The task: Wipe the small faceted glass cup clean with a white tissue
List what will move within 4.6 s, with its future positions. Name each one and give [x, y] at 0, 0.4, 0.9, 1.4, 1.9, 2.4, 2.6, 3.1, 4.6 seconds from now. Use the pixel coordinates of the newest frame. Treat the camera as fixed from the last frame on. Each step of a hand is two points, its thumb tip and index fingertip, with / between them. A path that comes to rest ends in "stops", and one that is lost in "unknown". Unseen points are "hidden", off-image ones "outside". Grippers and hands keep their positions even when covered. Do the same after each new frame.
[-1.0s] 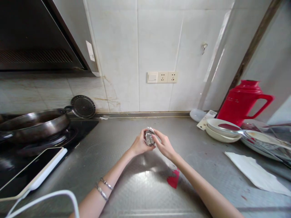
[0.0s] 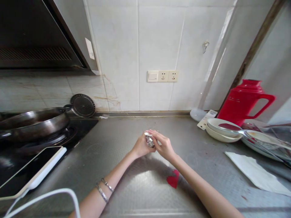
small faceted glass cup: [150, 140] [152, 138] [148, 136] [150, 136] [151, 135] [150, 135] [149, 133] [149, 135] hidden
small folded white tissue: [147, 134] [153, 130] [145, 139] [149, 130] [152, 129] [154, 127] [152, 125] [152, 127] [147, 135]
left hand: [156, 149]/[153, 134] [158, 148]/[152, 133] [156, 144]/[154, 134] [158, 141]/[153, 134] [158, 141]/[154, 134] [158, 143]/[154, 133] [156, 138]/[153, 133] [155, 146]/[152, 130] unknown
right hand: [153, 139]/[147, 135] [156, 134]/[150, 131] [151, 143]/[144, 139] [155, 135]/[150, 131] [157, 133]/[152, 130] [157, 132]/[152, 128] [154, 138]/[151, 126] [150, 140]/[149, 128] [152, 139]/[147, 135]

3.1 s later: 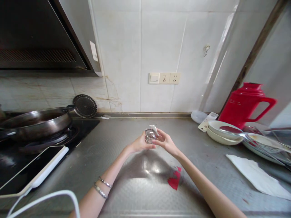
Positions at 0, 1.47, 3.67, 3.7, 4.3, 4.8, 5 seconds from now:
small folded white tissue: [153, 128] [149, 135] [150, 135] [149, 135] [153, 131] stops
right hand: [152, 141]/[151, 129] [154, 139]/[148, 136] [156, 139]/[149, 136] [155, 140]/[149, 137] [157, 134]/[152, 132] [154, 137]/[152, 130] [153, 136]/[151, 131]

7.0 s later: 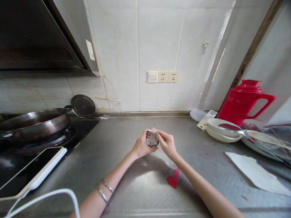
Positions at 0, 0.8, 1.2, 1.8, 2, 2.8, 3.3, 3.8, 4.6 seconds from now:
small folded white tissue: [153, 131] [154, 131] [147, 136] [146, 138] [150, 133] [155, 129] [152, 127] [153, 127] [149, 132]
left hand: [158, 149]/[152, 131] [158, 150]/[152, 131] [158, 147]/[154, 134] [157, 145]/[152, 133] [158, 146]/[152, 132] [159, 146]/[152, 131] [156, 144]/[147, 127] [155, 147]/[149, 126] [155, 151]/[150, 133]
right hand: [156, 134]/[152, 131] [157, 132]/[152, 131] [153, 141]/[147, 136] [152, 143]/[145, 139] [154, 137]/[150, 133] [157, 131]/[153, 130] [152, 137]/[151, 128] [154, 132]/[152, 128] [154, 136]/[149, 133]

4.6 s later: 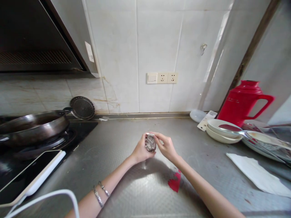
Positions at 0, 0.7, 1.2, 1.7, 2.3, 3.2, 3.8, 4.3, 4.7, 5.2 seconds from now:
small folded white tissue: [149, 134] [151, 135] [146, 139] [146, 137] [151, 134] [144, 143] [147, 136] [153, 132] stops
left hand: [155, 153]/[151, 135] [154, 153]/[151, 135] [155, 152]/[149, 135] [156, 153]/[151, 136] [157, 152]/[150, 136] [157, 148]/[151, 137] [158, 147]/[151, 136] [157, 150]/[149, 134] [155, 147]/[147, 132] [155, 152]/[145, 127]
right hand: [154, 138]/[149, 135] [154, 138]/[149, 135] [152, 144]/[146, 139] [153, 142]/[147, 138] [154, 137]/[150, 135] [151, 147]/[144, 143] [154, 142]/[148, 138] [155, 135]/[152, 133] [152, 139]/[149, 130] [152, 135]/[148, 134]

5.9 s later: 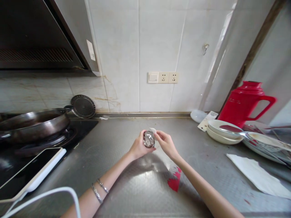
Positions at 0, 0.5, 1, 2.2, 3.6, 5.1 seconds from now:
small folded white tissue: [153, 130] [149, 136] [154, 133] [145, 142] [147, 140] [151, 135]
left hand: [155, 150]/[147, 131] [155, 151]/[150, 133] [155, 153]/[152, 133] [156, 151]/[152, 135] [156, 151]/[153, 135] [158, 148]/[150, 132]
right hand: [154, 133]/[151, 133] [154, 140]/[148, 135] [155, 136]/[151, 135] [152, 146]/[144, 141] [153, 143]/[146, 140] [155, 139]/[151, 136]

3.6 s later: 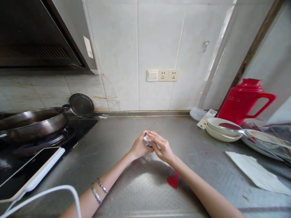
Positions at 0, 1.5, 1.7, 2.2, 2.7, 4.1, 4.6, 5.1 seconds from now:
small faceted glass cup: [148, 141] [148, 137] [149, 138] [147, 135] [148, 138] [152, 142] stops
small folded white tissue: [146, 138] [150, 133] [153, 131] [152, 127] [152, 130] [151, 134] [147, 137] [147, 136]
left hand: [156, 149]/[152, 134] [157, 147]/[149, 131] [158, 148]/[149, 131] [156, 144]/[149, 130] [155, 149]/[147, 126] [155, 151]/[152, 132] stops
right hand: [152, 142]/[145, 138] [154, 137]/[150, 134] [156, 133]/[151, 130] [150, 138]/[149, 128] [151, 135]/[148, 133] [155, 136]/[149, 133] [154, 142]/[146, 137] [154, 141]/[146, 136]

